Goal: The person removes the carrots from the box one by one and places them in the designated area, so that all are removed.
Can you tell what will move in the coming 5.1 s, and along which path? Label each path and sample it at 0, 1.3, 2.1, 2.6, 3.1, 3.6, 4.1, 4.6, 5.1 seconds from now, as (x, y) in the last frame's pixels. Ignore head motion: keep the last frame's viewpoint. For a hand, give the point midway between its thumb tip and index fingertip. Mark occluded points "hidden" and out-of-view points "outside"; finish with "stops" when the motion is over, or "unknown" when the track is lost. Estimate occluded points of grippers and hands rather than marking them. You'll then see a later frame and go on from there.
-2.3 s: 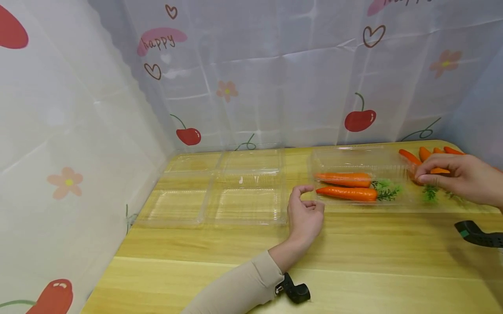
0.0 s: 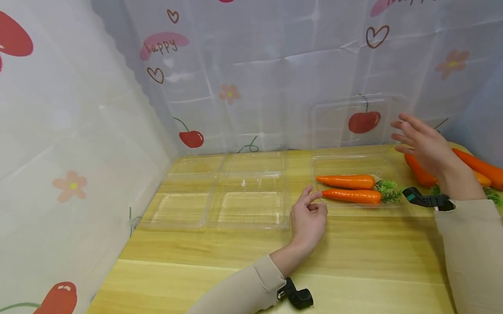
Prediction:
clear plastic clamshell box: (358, 171) (357, 179) (357, 186) stops
orange carrot with light green leaves: (349, 181) (349, 181) (349, 181) (349, 181) (349, 181) (349, 181) (349, 181) (339, 199) (339, 201)
left hand: (327, 200) (326, 204) (324, 211) stops
right hand: (402, 120) (394, 146) (390, 161) (391, 159) (371, 161) (352, 178) (346, 190) (343, 197) (343, 200)

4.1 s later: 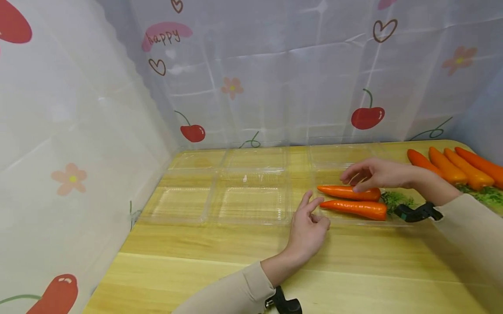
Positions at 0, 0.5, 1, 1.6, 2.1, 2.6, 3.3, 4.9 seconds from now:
orange carrot with light green leaves: (353, 192) (354, 194) (354, 196) (363, 181) (379, 173) (405, 173) (443, 187) hidden
right hand: (349, 187) (347, 194) (346, 197) (352, 181) (366, 168) (392, 164) (437, 175) unknown

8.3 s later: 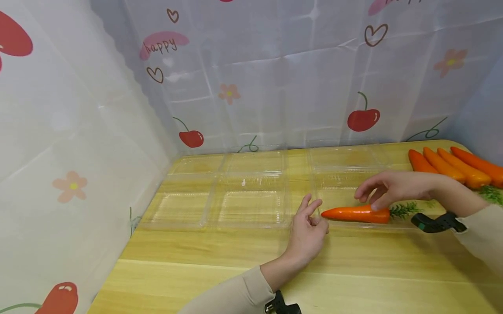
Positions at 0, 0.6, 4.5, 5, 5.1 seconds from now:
orange carrot with dark green leaves: (359, 214) (359, 213) hidden (494, 207) (494, 207)
right hand: (367, 203) (366, 215) unknown

